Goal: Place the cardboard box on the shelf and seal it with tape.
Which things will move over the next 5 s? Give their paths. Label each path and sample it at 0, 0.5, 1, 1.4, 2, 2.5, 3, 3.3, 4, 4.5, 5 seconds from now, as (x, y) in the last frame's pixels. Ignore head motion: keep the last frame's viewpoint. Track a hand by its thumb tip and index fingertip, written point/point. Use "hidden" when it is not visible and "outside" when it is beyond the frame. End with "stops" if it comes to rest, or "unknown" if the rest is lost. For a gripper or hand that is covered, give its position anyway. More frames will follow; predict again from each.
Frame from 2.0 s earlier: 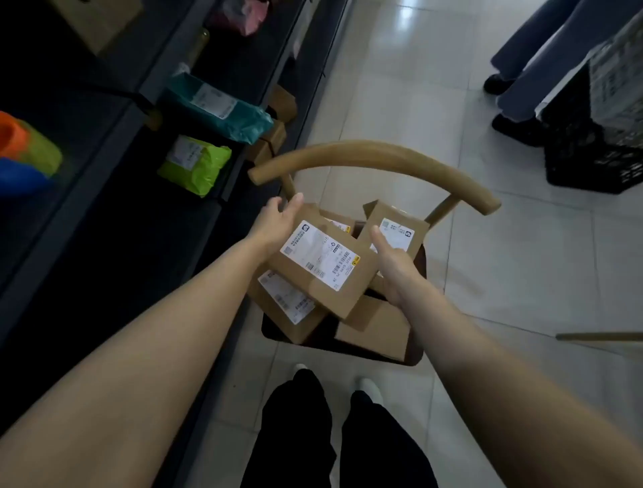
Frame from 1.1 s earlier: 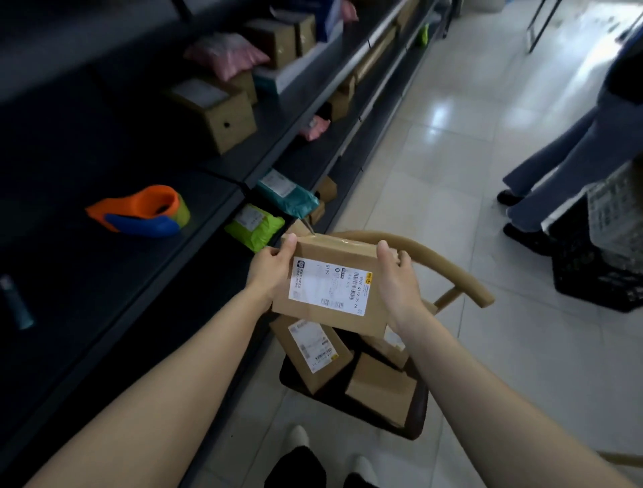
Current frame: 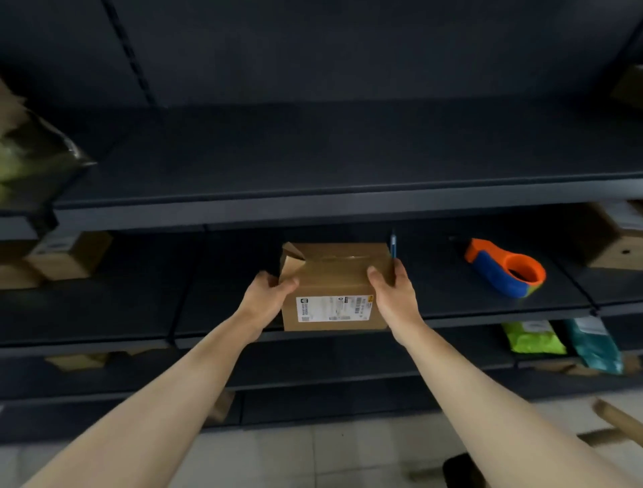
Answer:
orange and blue tape dispenser: (506, 269) (506, 269) (506, 269) (506, 269) (506, 269) (506, 269) (506, 269) (506, 269) (503, 265) (445, 246) (400, 278)
left hand: (296, 278)/(285, 281) (292, 277)/(282, 275) (294, 278)/(286, 277) (292, 277)/(284, 277) (295, 265)/(285, 273) (293, 264)/(283, 271) (291, 259)/(282, 264) (286, 258)/(285, 264) (290, 255)/(286, 266) (276, 238)/(280, 259) (354, 256)/(362, 258)
right hand: (372, 264)/(394, 253) (359, 263)/(370, 233) (341, 257)/(359, 227) (341, 262)/(330, 233) (326, 274)/(292, 255) (343, 258)/(367, 231) (344, 260)/(366, 232) (346, 261)/(368, 232) (480, 276)/(511, 266) (464, 256)/(462, 243) (425, 285)/(416, 275)

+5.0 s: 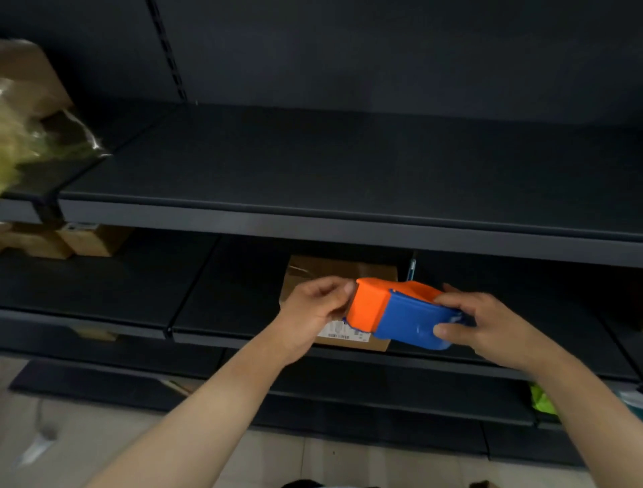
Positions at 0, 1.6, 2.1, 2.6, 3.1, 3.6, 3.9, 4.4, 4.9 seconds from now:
orange and blue tape dispenser: (404, 314) hidden hidden hidden (453, 286) (477, 291) (453, 298) (489, 295) (486, 315)

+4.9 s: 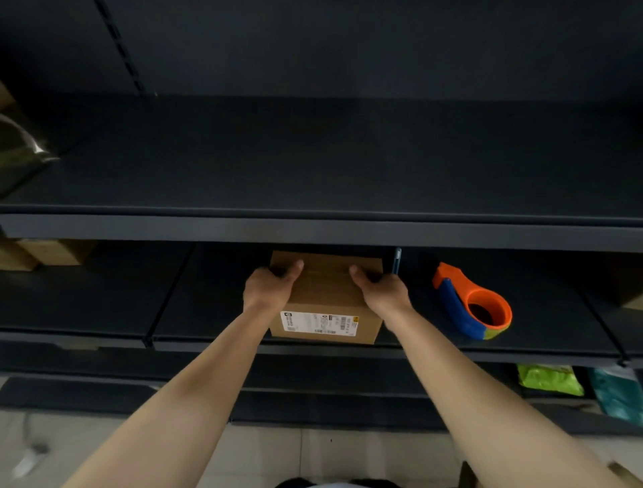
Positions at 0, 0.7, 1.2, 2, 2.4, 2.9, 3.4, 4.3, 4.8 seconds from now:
orange and blue tape dispenser: (472, 302) (472, 302) (462, 286) (435, 302) (477, 291) (466, 280) (457, 282) (438, 292) (433, 293)
left hand: (301, 260)/(283, 282) (282, 257)/(281, 281) (306, 273)/(306, 260) (380, 276)/(385, 283) (324, 247)/(341, 265) (335, 258)/(334, 267) (333, 258)/(329, 270) (312, 280)/(328, 249) (375, 323)/(368, 250)
right hand: (352, 262)/(365, 282) (408, 265)/(404, 281) (460, 313)/(464, 304) (463, 329)/(451, 320) (477, 284)/(483, 285) (466, 268)/(466, 248) (453, 271)/(458, 251) (432, 280)/(436, 284) (428, 279)/(432, 284)

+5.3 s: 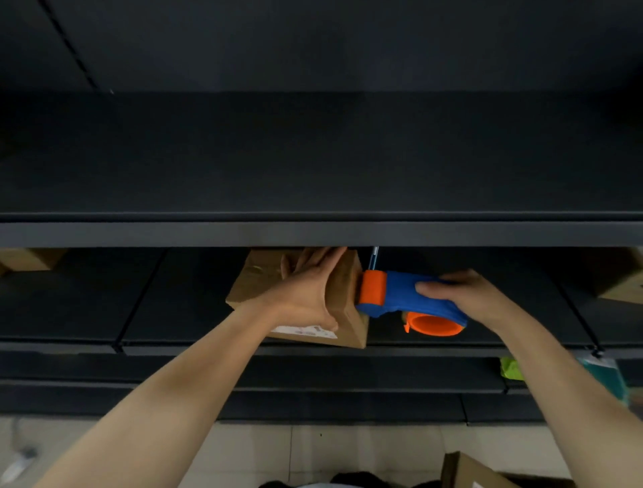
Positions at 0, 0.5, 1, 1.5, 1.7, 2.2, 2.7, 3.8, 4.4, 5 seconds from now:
cardboard box with white shipping label: (300, 297) (268, 308) (262, 304) (277, 298) (277, 299) (276, 298) (293, 318) (290, 320) (297, 310) (282, 309)
orange and blue tape dispenser: (412, 301) (322, 293) (281, 282) (391, 357) (349, 341) (345, 340) (341, 321) (301, 297) (393, 329) (366, 319)
left hand: (339, 328)/(344, 240) (246, 299)/(268, 255) (242, 239)/(245, 248) (258, 231)/(253, 238) (260, 230)/(254, 231) (316, 286)/(268, 239) (285, 256)/(274, 256) (270, 258)/(269, 266) (274, 249)/(263, 261) (326, 277)/(340, 296)
right hand: (413, 288)/(421, 296) (319, 268)/(344, 295) (278, 246)/(297, 246) (387, 329)/(420, 379) (352, 318)/(369, 357) (346, 311)/(362, 346) (344, 294)/(361, 330) (287, 267)/(315, 290) (392, 310)/(420, 343) (382, 323)/(382, 328)

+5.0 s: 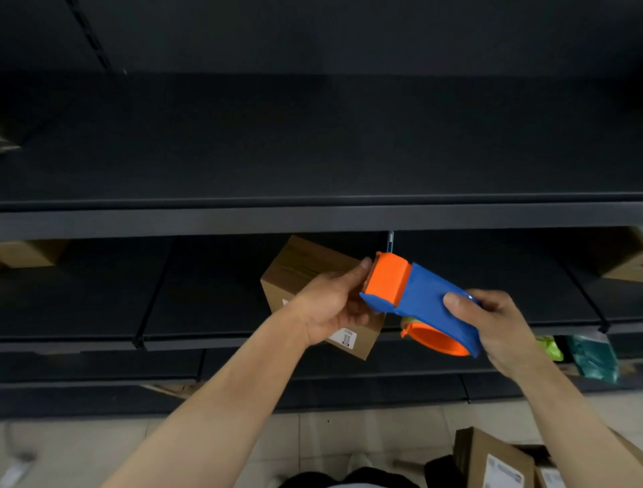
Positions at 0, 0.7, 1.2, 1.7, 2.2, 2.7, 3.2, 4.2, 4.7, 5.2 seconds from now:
cardboard box with white shipping label: (321, 296) (321, 296) (332, 296) (337, 295) (329, 293) (327, 290) (341, 291) (303, 285) (312, 286) (313, 289)
orange and blue tape dispenser: (420, 302) (465, 322) (444, 317) (442, 318) (488, 356) (426, 339) (430, 316) (423, 314) (389, 326) (389, 329)
left hand: (375, 263)/(384, 281) (293, 246)/(288, 250) (297, 247)/(290, 238) (306, 244)/(299, 235) (369, 276)/(340, 236) (389, 301)/(339, 255) (346, 254)/(327, 246) (304, 223)/(286, 214) (303, 218)/(284, 217) (341, 271)/(296, 249)
right hand: (452, 304)/(433, 310) (464, 308)/(478, 329) (442, 304)/(458, 327) (442, 305)/(462, 329) (485, 344)/(506, 376) (418, 321)/(442, 343) (419, 290)/(445, 326) (423, 279)/(457, 324) (387, 295)/(403, 327) (386, 295)/(401, 326)

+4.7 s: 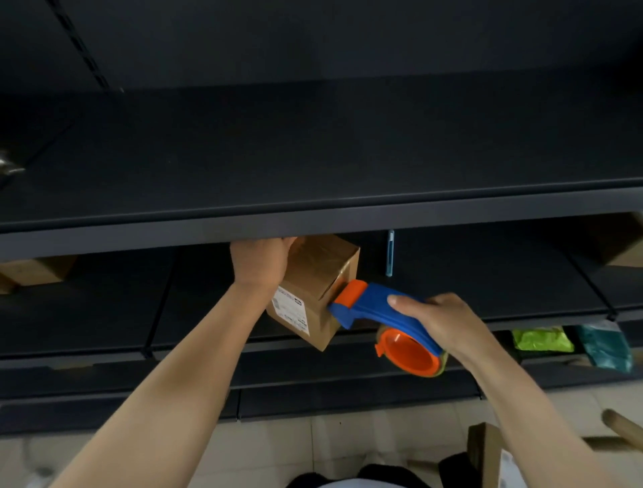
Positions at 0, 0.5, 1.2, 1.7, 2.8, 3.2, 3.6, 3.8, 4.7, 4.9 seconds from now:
cardboard box with white shipping label: (312, 289) (312, 290) (304, 312) (310, 311) (317, 303) stops
orange and blue tape dispenser: (390, 324) (390, 327) (314, 306) (323, 292) (449, 306) (426, 312) (460, 271) (460, 276) stops
left hand: (301, 222)/(283, 222) (341, 273)/(296, 253) (257, 278)/(259, 287) (281, 265)/(271, 285) (280, 263)/(266, 287) (280, 263)/(266, 287) (281, 263)/(265, 287) (280, 261)/(266, 285) (317, 277)/(250, 260) (321, 280)/(256, 262)
right hand: (387, 293)/(405, 325) (385, 294)/(402, 324) (304, 273)/(338, 290) (320, 264)/(356, 281) (426, 285)/(466, 300) (410, 295)/(437, 293) (451, 286)/(468, 282) (371, 261)/(416, 252) (333, 277)/(371, 263) (334, 279)/(368, 265)

